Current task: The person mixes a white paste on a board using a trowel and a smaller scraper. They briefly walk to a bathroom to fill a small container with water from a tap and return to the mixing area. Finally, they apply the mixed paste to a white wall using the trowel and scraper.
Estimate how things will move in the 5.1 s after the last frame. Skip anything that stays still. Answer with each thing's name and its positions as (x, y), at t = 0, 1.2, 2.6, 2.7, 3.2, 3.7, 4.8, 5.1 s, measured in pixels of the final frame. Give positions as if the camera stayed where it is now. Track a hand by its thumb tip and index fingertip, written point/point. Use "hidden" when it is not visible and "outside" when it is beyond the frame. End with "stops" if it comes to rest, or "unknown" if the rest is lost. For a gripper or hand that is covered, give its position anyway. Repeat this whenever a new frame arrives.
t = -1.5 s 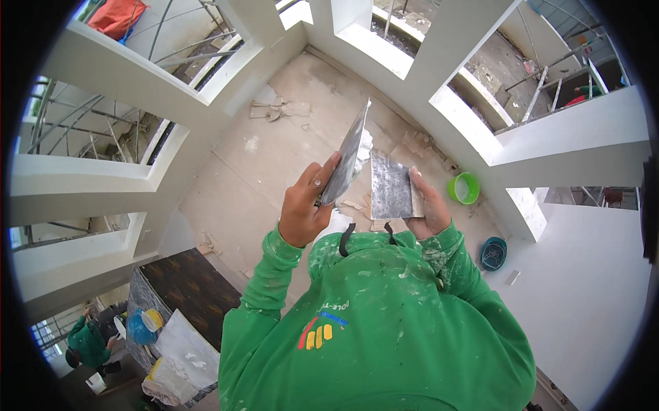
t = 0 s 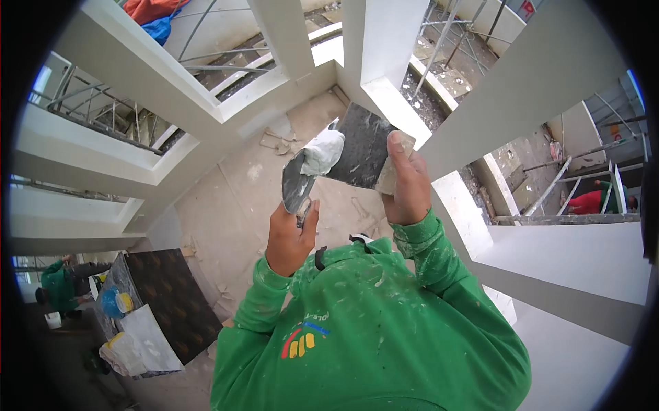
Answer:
wide putty knife with handle: (299, 183) (233, 226) (202, 73) (213, 59) (222, 36) (257, 9) outside outside
rectangular metal scraper: (369, 150) (279, 203) (258, 35) (248, 44) (252, 14) (256, 37) (317, 15) (302, 17)
left hand: (315, 206)/(312, 183) (214, 256)/(234, 233) (201, 90)/(205, 79) (211, 77)/(207, 58) (223, 47)/(229, 45) (255, 20)/(259, 24) outside outside
right hand: (397, 137)/(384, 138) (290, 206)/(284, 184) (259, 33)/(258, 37) (260, 30)/(255, 37) (266, 4)/(257, 4) (273, 20)/(260, 26) (320, 5)/(324, 10) (308, 6)/(314, 10)

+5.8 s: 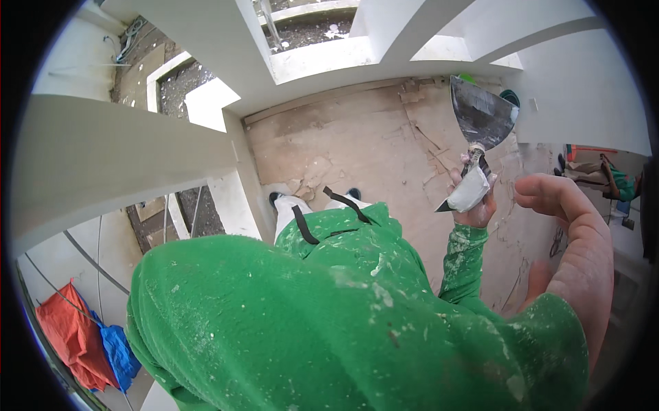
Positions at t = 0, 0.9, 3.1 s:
wide putty knife with handle: (482, 118) (510, 178) (536, 111)
rectangular metal scraper: (466, 192) (480, 199) (518, 151)
left hand: (461, 218)/(474, 195) (385, 134)/(382, 128) (387, 204)/(380, 194)
right hand: (497, 179)/(476, 155) (500, 209)/(493, 191) (541, 155)/(526, 140)

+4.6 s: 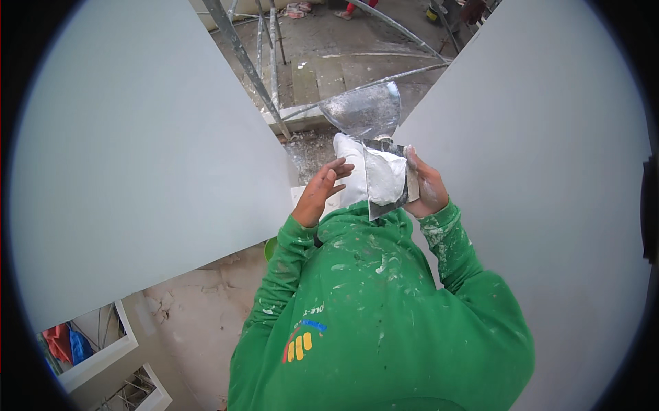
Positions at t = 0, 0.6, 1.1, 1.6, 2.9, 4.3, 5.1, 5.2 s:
wide putty knife with handle: (364, 113) (310, 98) (300, 145) (313, 150) (331, 162) (339, 65) (325, 68) (325, 76)
rectangular metal scraper: (389, 179) (359, 163) (366, 56) (358, 86) (359, 91) (403, 64) (314, 55) (305, 55)
left hand: (328, 182)/(341, 172) (324, 124)/(336, 127) (320, 160)/(332, 170) (340, 163)/(342, 176) (351, 169)/(347, 181) (342, 85)/(337, 79) (338, 84)/(342, 98) (342, 93)/(343, 106)
right hand: (407, 158)/(381, 155) (375, 128)/(352, 127) (388, 47)/(371, 45) (375, 74)/(357, 80) (374, 79)/(358, 83) (341, 57)/(331, 43) (290, 79)/(281, 96) (276, 93)/(269, 111)

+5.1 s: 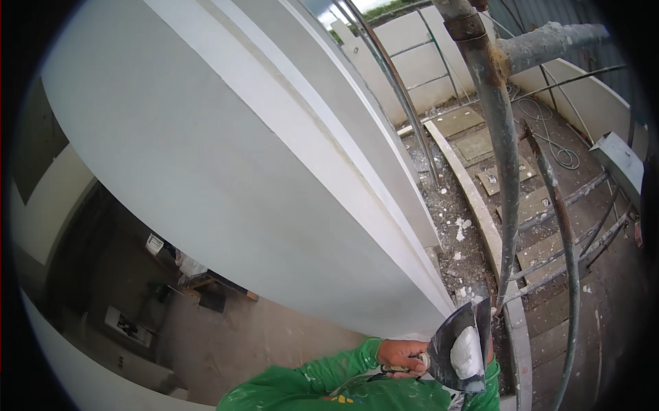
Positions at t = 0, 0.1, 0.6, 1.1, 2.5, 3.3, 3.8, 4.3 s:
wide putty knife with handle: (456, 351) (453, 354) (424, 333) (414, 337) (381, 336) (386, 337) (406, 334) (426, 322)
rectangular metal scraper: (466, 338) (469, 329) (480, 288) (332, 175) hidden (510, 321) (543, 268) (547, 252)
left hand: (423, 367)/(421, 371) (421, 371)/(419, 373) (398, 355)/(415, 344) (391, 358)/(397, 358) (362, 355)/(365, 355) (364, 358)/(374, 356) (395, 357)/(399, 350) (417, 352)/(419, 343)
right hand: (472, 319)/(455, 318) (462, 311)/(450, 310) (488, 295)/(493, 286) (347, 211)/(317, 187) (283, 51)/(227, 34) (505, 334)/(509, 307) (553, 280)/(560, 264) (553, 278)/(557, 264)

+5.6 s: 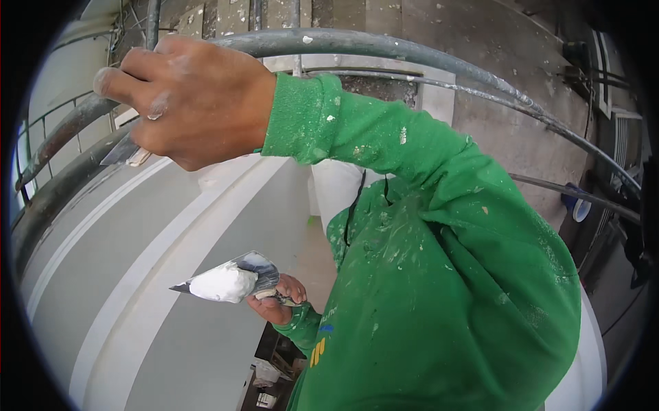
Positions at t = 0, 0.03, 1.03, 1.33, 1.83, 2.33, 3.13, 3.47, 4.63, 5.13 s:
wide putty knife with handle: (235, 281) (230, 273) (260, 232) (242, 216) (230, 212) (224, 234) (178, 330) (176, 329) (285, 361) (267, 311)
rectangular metal scraper: (126, 150) (130, 144) (199, 106) (177, 117) (188, 89) (236, 95) (132, 298) (165, 309) hidden outside
left hand: (260, 299)/(266, 279) (258, 295)/(264, 274) (286, 259)/(278, 233) (263, 242)/(260, 227) (254, 243)/(250, 226) (260, 271)/(255, 250) (235, 339)/(216, 327) (233, 333)/(220, 327) (315, 347)/(307, 343) (273, 322)/(261, 319)
right hand: (164, 133)/(168, 117) (167, 129)/(173, 114) (220, 106)/(210, 93) (225, 112)/(209, 110) (202, 94)/(196, 83) (258, 99)/(236, 86) (182, 303)/(162, 330) (196, 304)/(175, 325) unknown

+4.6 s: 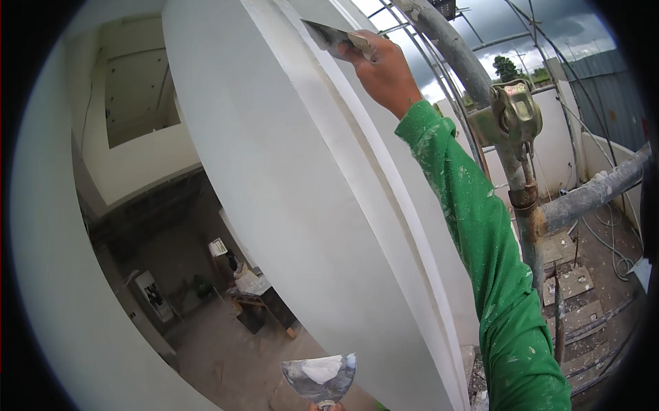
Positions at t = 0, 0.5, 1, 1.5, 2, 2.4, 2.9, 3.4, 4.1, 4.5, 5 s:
wide putty knife with handle: (320, 379) (384, 400) (321, 382) (305, 356) (256, 340) (310, 304) (307, 323) (297, 361) (318, 363) (328, 377) (357, 372)
rectangular metal scraper: (336, 40) (378, 381) (409, 275) (364, 346) (377, 246) (335, 12) outside hidden hidden (299, 72) (369, 342)
left hand: (325, 406)/(328, 401) (376, 401)/(376, 391) outside/(326, 394) (329, 392)/(327, 381) (271, 372)/(273, 363) (318, 337)/(322, 326) (321, 353)/(317, 334) (313, 384)/(324, 390) (327, 388)/(327, 386) (338, 396)/(340, 394) (338, 402)/(355, 376)
right hand: (347, 49)/(343, 43) (394, 400)/(367, 381) (421, 293)/(412, 270) (380, 369)/(354, 362) (377, 261)/(377, 244) (341, 16)/(344, 18) outside (283, 22)/(266, 11) outside (323, 73)/(299, 61) (375, 359)/(346, 336)

